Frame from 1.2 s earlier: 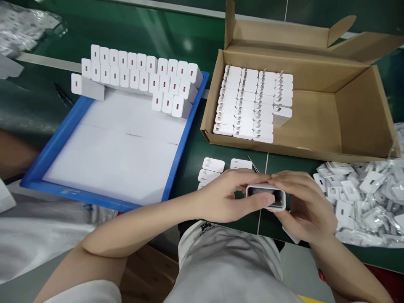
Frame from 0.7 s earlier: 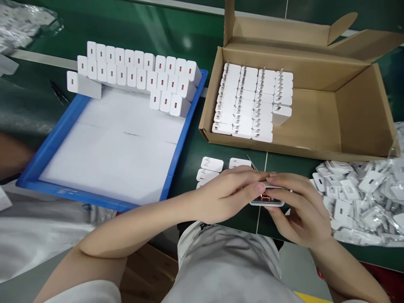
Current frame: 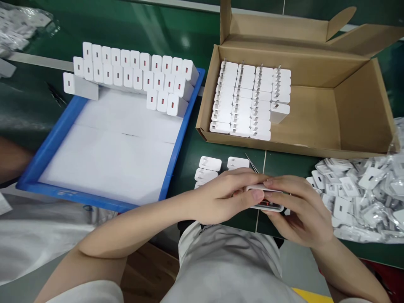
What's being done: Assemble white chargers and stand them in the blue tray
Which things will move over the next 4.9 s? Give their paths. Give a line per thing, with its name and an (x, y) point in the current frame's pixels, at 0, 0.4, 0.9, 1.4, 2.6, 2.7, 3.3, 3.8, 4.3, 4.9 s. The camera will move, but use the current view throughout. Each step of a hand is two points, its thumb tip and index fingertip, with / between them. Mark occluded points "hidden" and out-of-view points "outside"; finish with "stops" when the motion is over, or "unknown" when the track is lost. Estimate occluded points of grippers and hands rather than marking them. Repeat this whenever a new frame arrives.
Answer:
white charger body: (264, 199) (261, 192) (259, 178) (265, 189) (265, 192) (265, 194) (262, 188) (265, 192) stops
white slotted end cap: hidden (295, 195) (295, 196) (290, 201) (266, 194) (266, 196) (264, 192) (267, 200) (268, 204) (266, 194)
left hand: (268, 193)/(274, 200) (270, 202)/(278, 182) (265, 181)/(279, 171) (261, 174)/(277, 177) (267, 186)/(281, 186) (266, 188)/(282, 186) (261, 189)/(271, 179) (265, 197)/(274, 182) (266, 208)/(279, 180) (268, 188)/(279, 187)
right hand: (269, 204)/(264, 199) (286, 199)/(291, 182) (296, 197)/(299, 188) (291, 192)/(290, 194) (275, 203)/(270, 197) (273, 206)/(272, 195) (269, 197)/(262, 176) (271, 203)/(266, 185) (273, 205)/(269, 177) (283, 208)/(267, 182)

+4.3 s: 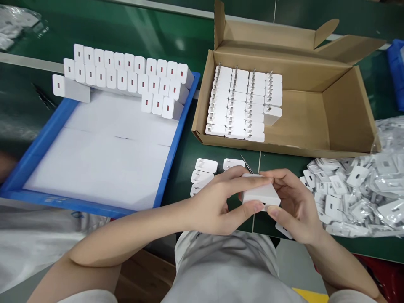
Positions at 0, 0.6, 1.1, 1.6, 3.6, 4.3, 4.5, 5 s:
white charger body: (261, 192) (261, 193) (258, 196) (258, 196) (135, 103) stops
white charger body: hidden hidden hidden hidden (235, 182) (235, 182) (235, 182) (237, 190)
white slotted end cap: (263, 204) (261, 193) (259, 193) (259, 195) (134, 100) stops
left hand: (261, 207)/(272, 180) (262, 188)/(273, 187) (260, 187)/(252, 210) (261, 191)/(266, 209) (133, 96)/(139, 101) (127, 89)/(131, 97) (213, 168)/(212, 149) (233, 199)/(246, 191)
right hand: (268, 204)/(263, 177) (276, 207)/(262, 182) (269, 189)/(257, 200) (264, 191)/(259, 198) unknown

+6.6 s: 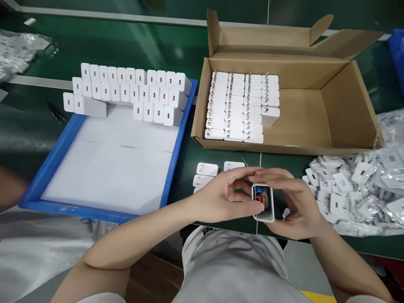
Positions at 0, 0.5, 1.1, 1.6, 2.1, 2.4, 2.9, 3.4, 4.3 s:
white charger body: (263, 202) (264, 198) (263, 193) (268, 198) (256, 207) (256, 205) (252, 181) (258, 185) (257, 194)
white slotted end cap: hidden hidden hidden hidden hidden hidden (290, 217) (286, 201) hidden
left hand: (265, 208)/(269, 175) (261, 190)/(269, 178) (263, 198)/(269, 180) (264, 194)/(272, 186) (268, 211)/(270, 202) (268, 207)/(272, 199) (259, 180)/(269, 175) (256, 176)/(270, 178) (248, 175)/(276, 180)
right hand: (261, 213)/(266, 182) (271, 204)/(270, 186) (268, 202)/(261, 198) (270, 207)/(286, 191) (264, 212)/(267, 191) (265, 210)/(270, 188) (290, 220)/(285, 204) (291, 217)/(285, 208) (280, 181)/(275, 174)

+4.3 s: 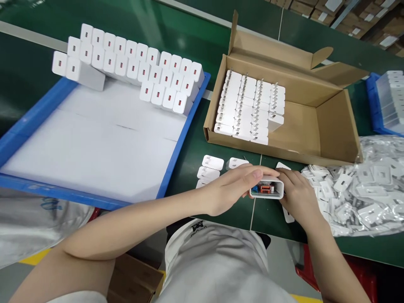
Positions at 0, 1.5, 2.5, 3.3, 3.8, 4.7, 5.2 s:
white charger body: (266, 188) (265, 193) (267, 187) (265, 186) (266, 186) (262, 178) (263, 185)
white slotted end cap: hidden (267, 196) (267, 189) (265, 189) (266, 190) (262, 180) (263, 186)
metal tweezers: (251, 164) (251, 164) (251, 164) (251, 164) (251, 164) (286, 173) (321, 183)
left hand: (267, 167)/(283, 177) (269, 177)/(279, 192) (266, 180)/(276, 179) (263, 182)/(276, 180) (265, 182)/(277, 179) (263, 170)/(276, 170) (268, 179)/(275, 177)
right hand: (277, 182)/(273, 176) (261, 199)/(277, 187) (268, 189)/(269, 175) (268, 187)/(270, 177) (268, 187)/(270, 176) (263, 177)/(261, 178) (320, 186)/(318, 180)

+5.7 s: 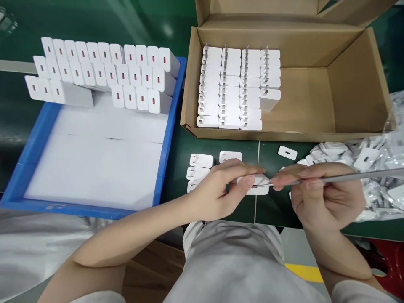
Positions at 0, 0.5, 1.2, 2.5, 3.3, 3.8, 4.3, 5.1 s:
white charger body: (254, 183) (254, 185) (254, 193) (252, 183) (254, 185) (235, 182) (101, 102) (104, 96)
white slotted end cap: (254, 187) (255, 189) (256, 195) (252, 186) (254, 186) (238, 194) (100, 100) (104, 96)
metal tweezers: (335, 178) (326, 173) (319, 168) (259, 165) stops
left hand: (255, 180)/(266, 173) (257, 181)/(266, 177) (258, 188)/(267, 188) (250, 177)/(268, 172) (251, 175)/(273, 174) (222, 174)/(235, 154) (94, 96)/(100, 99) (178, 152)/(180, 135)
right hand: (306, 178)/(306, 174) (303, 174)/(299, 171) (292, 174)/(285, 178) (260, 188)/(250, 165) (257, 182)/(255, 179) (271, 188)/(260, 159) (268, 178)/(261, 155) (278, 182)/(265, 164)

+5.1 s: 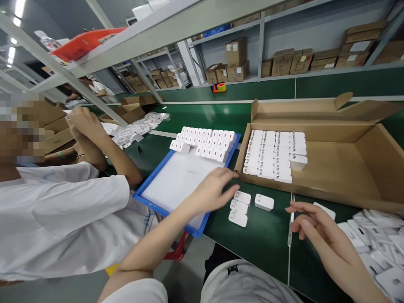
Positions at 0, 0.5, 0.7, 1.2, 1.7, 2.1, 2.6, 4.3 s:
white charger body: (242, 198) (244, 184) (271, 200) (288, 215) (278, 226) (283, 223) (282, 223) (280, 217)
white slotted end cap: (325, 211) (325, 211) (325, 211) (325, 211) (325, 211) (325, 211) (325, 211) (287, 222)
left hand: (235, 183)/(237, 175) (249, 185)/(245, 182) (263, 184)/(266, 187) (278, 208)/(284, 201) (283, 220)/(296, 220) (278, 206)/(285, 225) (279, 209)/(280, 225) (276, 200)/(289, 208)
right hand: (303, 220)/(292, 206) (302, 223)/(293, 211) (297, 229)/(294, 207) (298, 223)/(293, 203) (288, 237)/(278, 218) (290, 230)/(280, 212) (284, 230)/(276, 217) (293, 230)/(285, 221)

